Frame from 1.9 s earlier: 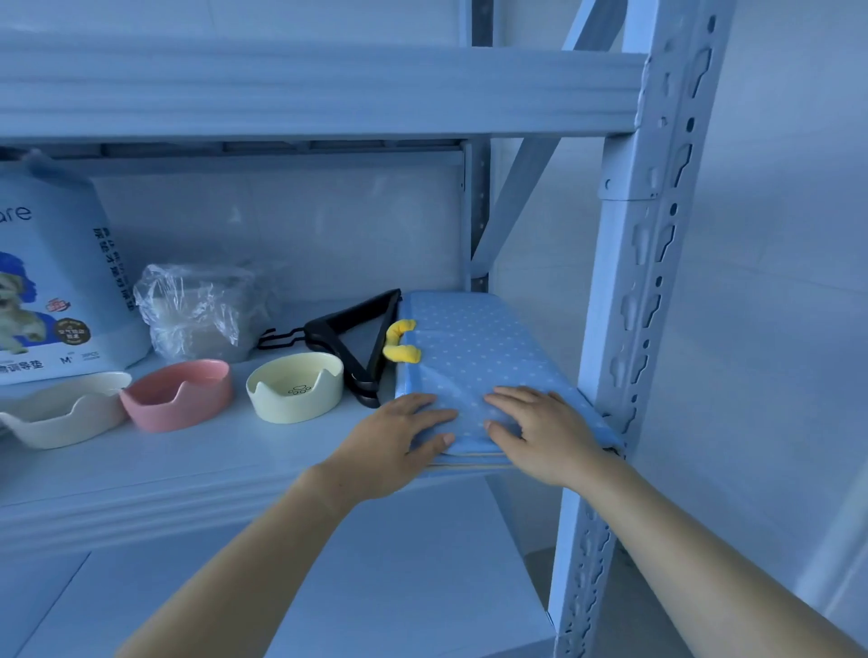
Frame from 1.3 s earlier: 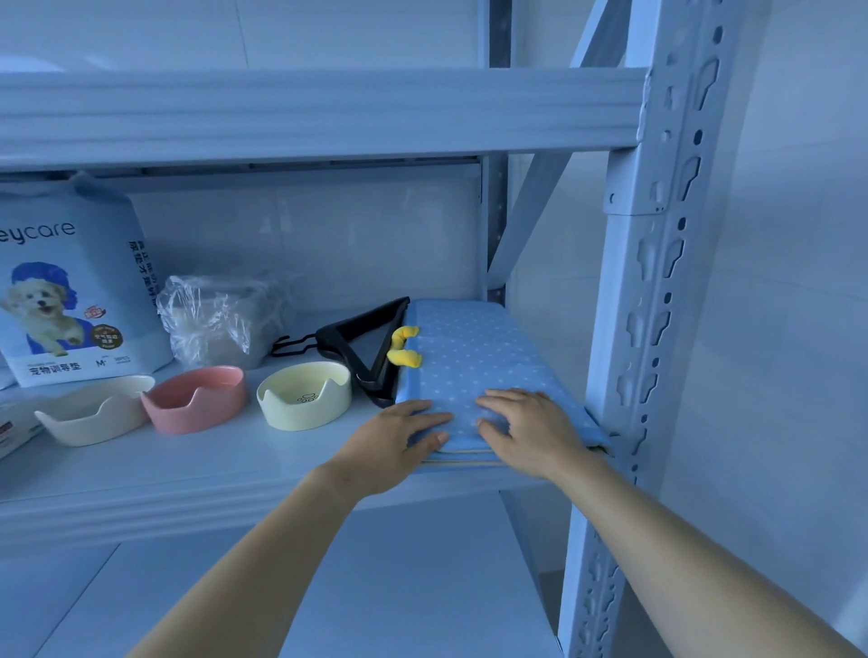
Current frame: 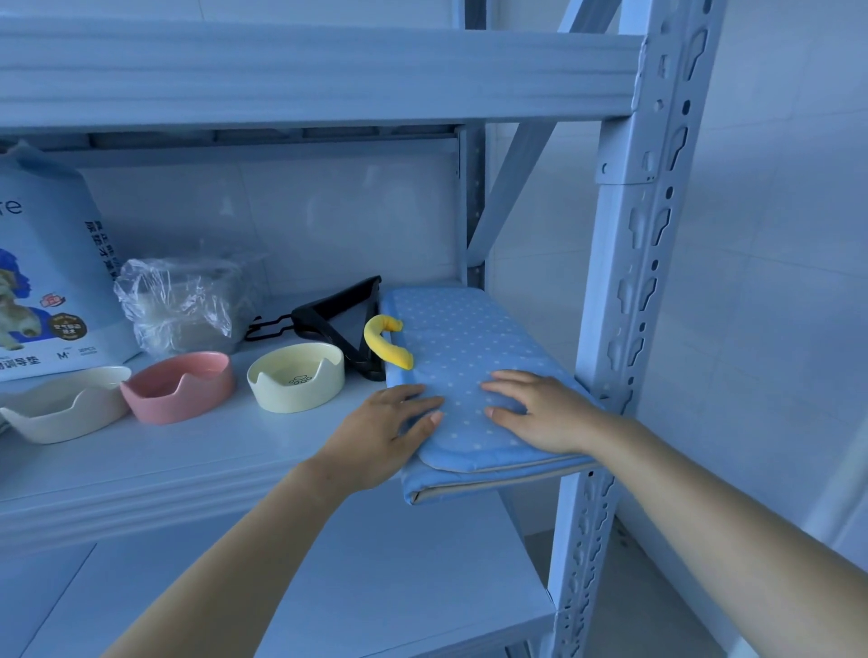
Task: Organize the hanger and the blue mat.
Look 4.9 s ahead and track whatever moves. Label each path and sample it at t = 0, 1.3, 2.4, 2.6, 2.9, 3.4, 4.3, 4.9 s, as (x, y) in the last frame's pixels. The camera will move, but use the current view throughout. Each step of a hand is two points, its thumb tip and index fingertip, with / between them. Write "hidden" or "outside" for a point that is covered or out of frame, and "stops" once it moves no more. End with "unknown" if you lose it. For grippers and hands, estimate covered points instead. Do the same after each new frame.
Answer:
left hand: (436, 414)/(446, 394) (437, 391)/(451, 372) (445, 397)/(452, 376) (454, 387)/(464, 366) (458, 404)/(471, 381) (448, 393)/(452, 379) (332, 321)/(342, 310) (294, 321)/(312, 304)
right hand: (484, 406)/(479, 380) (477, 386)/(474, 361) (494, 386)/(494, 357) (499, 391)/(494, 369) (499, 404)/(491, 378) (492, 380)/(483, 358) (369, 319)/(365, 307) (314, 314)/(325, 302)

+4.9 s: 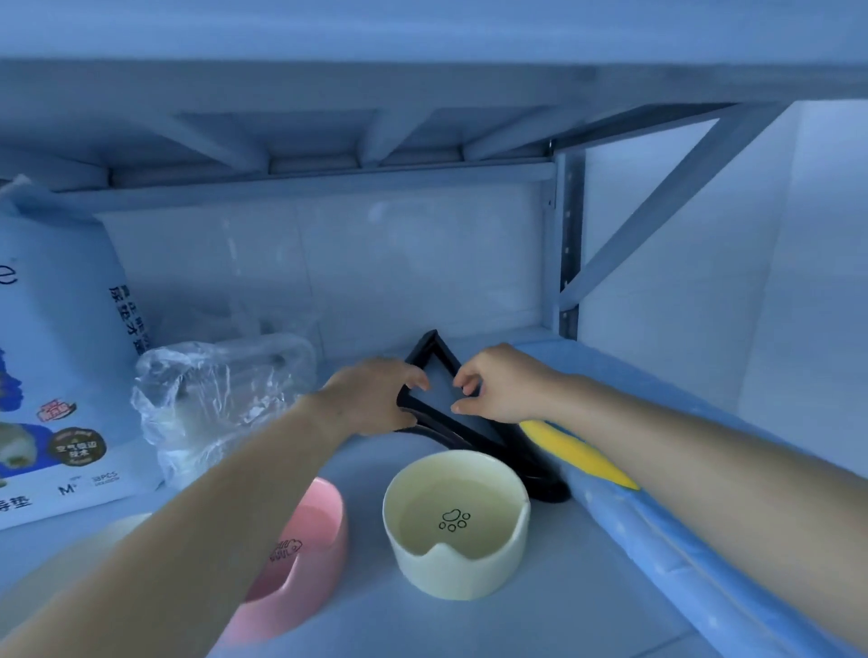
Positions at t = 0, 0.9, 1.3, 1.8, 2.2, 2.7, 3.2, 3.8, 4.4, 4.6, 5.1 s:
bunch of black hangers: (441, 414) (439, 411) (437, 413) (435, 398) (441, 371) (473, 335) (665, 401) (773, 481) (771, 476) (761, 474) (738, 464)
left hand: (412, 415)/(429, 386) (413, 423)/(425, 416) (410, 419)/(420, 418) (403, 403)/(415, 400) (414, 375)/(423, 368) (444, 332)/(456, 324) (627, 391)/(639, 380) (744, 510)/(772, 443) (741, 533)/(702, 468) (723, 530)/(697, 479) (717, 531)/(693, 501)
right hand: (451, 406)/(453, 384) (445, 444)/(467, 422) (441, 445)/(463, 426) (454, 421)/(463, 411) (461, 388)/(463, 380) (490, 358)/(484, 342) (730, 449)/(704, 420) (859, 567)/outside (853, 524)/outside (864, 556)/outside (862, 546)/outside

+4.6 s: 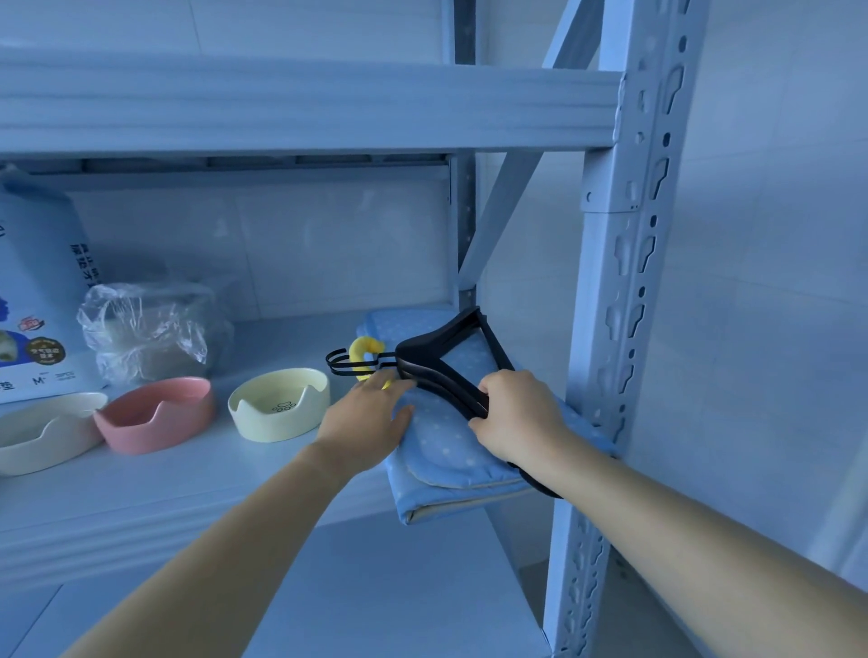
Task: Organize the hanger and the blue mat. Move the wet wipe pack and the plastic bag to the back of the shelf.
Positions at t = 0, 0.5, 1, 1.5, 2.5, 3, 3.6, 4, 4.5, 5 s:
bunch of black hangers: (445, 373) (446, 371) (468, 343) stops
white wet wipe pack with red label: hidden hidden outside outside outside outside outside outside (27, 343) (247, 305)
left hand: (410, 401)/(417, 378) (410, 404)/(421, 394) (350, 403)/(358, 390) (177, 445)/(190, 429) outside outside outside outside outside (168, 303)/(189, 281)
right hand: (480, 416)/(499, 413) (483, 412)/(498, 413) (401, 403)/(404, 379) (217, 437)/(224, 408) outside outside outside outside outside (212, 300)/(202, 283)

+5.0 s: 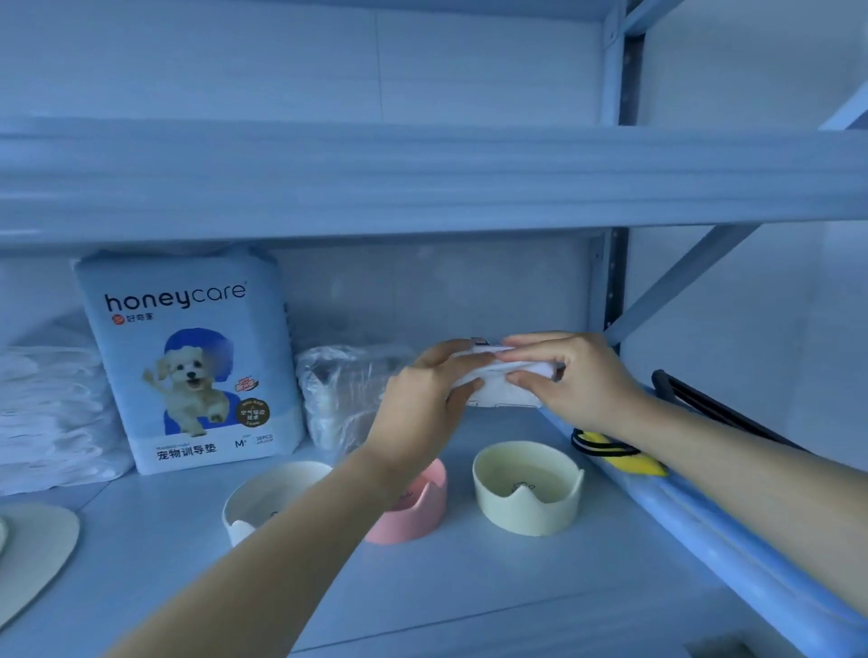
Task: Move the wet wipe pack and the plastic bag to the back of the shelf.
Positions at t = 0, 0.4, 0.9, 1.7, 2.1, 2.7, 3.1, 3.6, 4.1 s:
white wet wipe pack with red label: (495, 374) (498, 405) (489, 417) (481, 399) (480, 388) (480, 375) (478, 372) (480, 368) (485, 365)
left hand: (474, 378)/(493, 354) (482, 394)/(497, 381) (480, 428)/(486, 400) (441, 414)/(470, 403) (444, 416)/(464, 395) (454, 403)/(472, 387) (445, 410)/(461, 386) (448, 404)/(468, 380) (447, 371)/(452, 348)
right hand: (510, 374)/(498, 355) (508, 388)/(500, 385) (502, 417)/(491, 395) (509, 405)/(514, 419) (523, 401)/(491, 394) (511, 391)/(498, 387) (511, 387)/(495, 387) (505, 383)/(488, 374) (471, 364)/(462, 350)

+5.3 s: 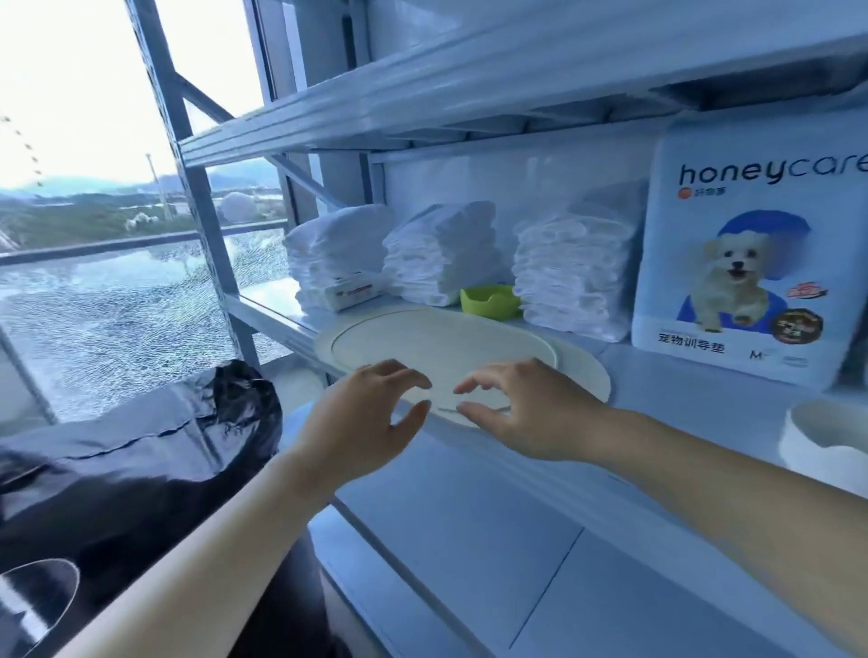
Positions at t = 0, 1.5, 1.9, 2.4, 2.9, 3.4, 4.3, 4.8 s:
white wet wipe pack with red label: (345, 290) (345, 290) (338, 285) (339, 287) (341, 281) (363, 280) (504, 354) (516, 360)
left hand: (429, 398)/(435, 381) (321, 303)/(327, 294) (325, 306)/(330, 274) (332, 311)/(335, 277) (332, 295)/(338, 271) (352, 295)/(356, 264) (465, 375)/(482, 330) (483, 384)/(499, 308)
right hand: (454, 399)/(448, 383) (344, 295)/(348, 286) (321, 302)/(337, 275) (339, 306)/(343, 273) (347, 291)/(339, 271) (371, 295)/(364, 272) (490, 398)/(513, 352) (502, 386)/(538, 330)

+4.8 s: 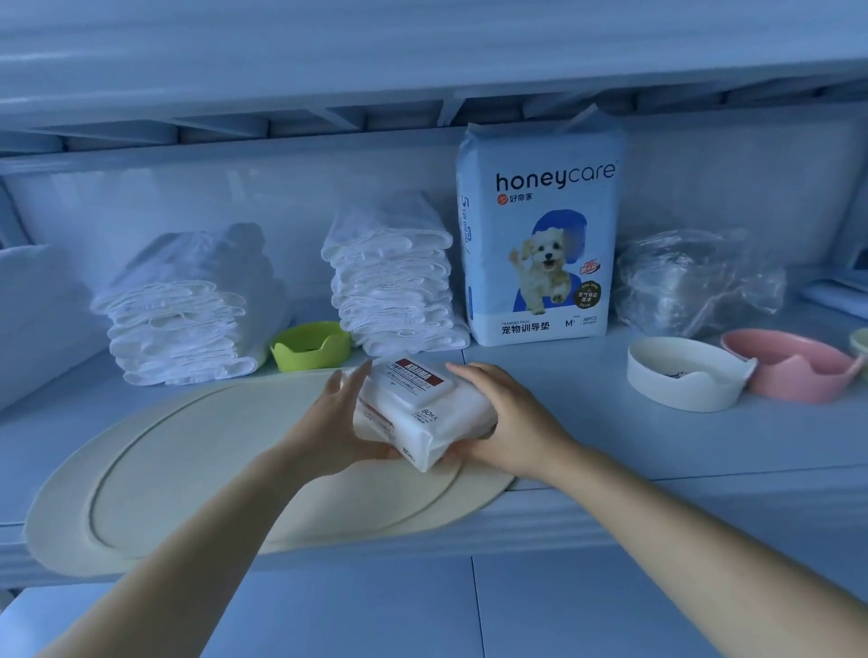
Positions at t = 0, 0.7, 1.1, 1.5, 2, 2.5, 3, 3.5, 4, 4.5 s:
white wet wipe pack with red label: (420, 408) (499, 386) (581, 378) (771, 293) outside outside outside (785, 246) (777, 243) (787, 244)
left hand: (403, 456)/(370, 355) (473, 412)/(492, 355) (533, 390)/(562, 342) (714, 329)/(752, 253) outside outside (860, 248)/outside (755, 255)/(766, 234) (761, 272)/(786, 242) (750, 276)/(774, 242)
right hand: (442, 449)/(445, 366) (503, 409)/(515, 365) (601, 409)/(599, 352) (817, 326)/(813, 268) outside outside outside (796, 265)/(782, 237) (799, 265)/(780, 240) (818, 273)/(792, 238)

